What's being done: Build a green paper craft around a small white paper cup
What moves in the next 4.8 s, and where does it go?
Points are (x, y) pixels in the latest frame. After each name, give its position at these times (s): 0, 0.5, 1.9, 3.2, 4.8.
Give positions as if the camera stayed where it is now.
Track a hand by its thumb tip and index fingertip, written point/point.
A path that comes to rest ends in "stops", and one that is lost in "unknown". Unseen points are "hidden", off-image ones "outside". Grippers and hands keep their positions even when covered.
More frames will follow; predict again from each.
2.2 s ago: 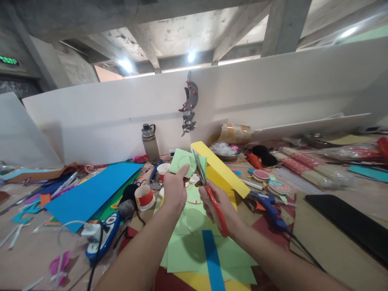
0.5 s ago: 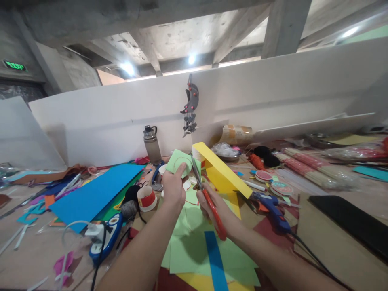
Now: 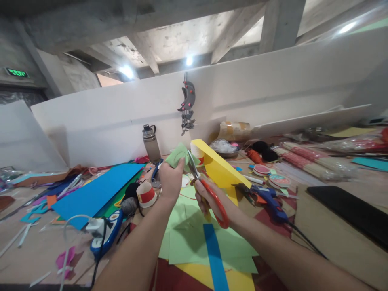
left hand: (184, 157)/(181, 156) (188, 160)/(186, 156) (192, 162)/(188, 157) stops

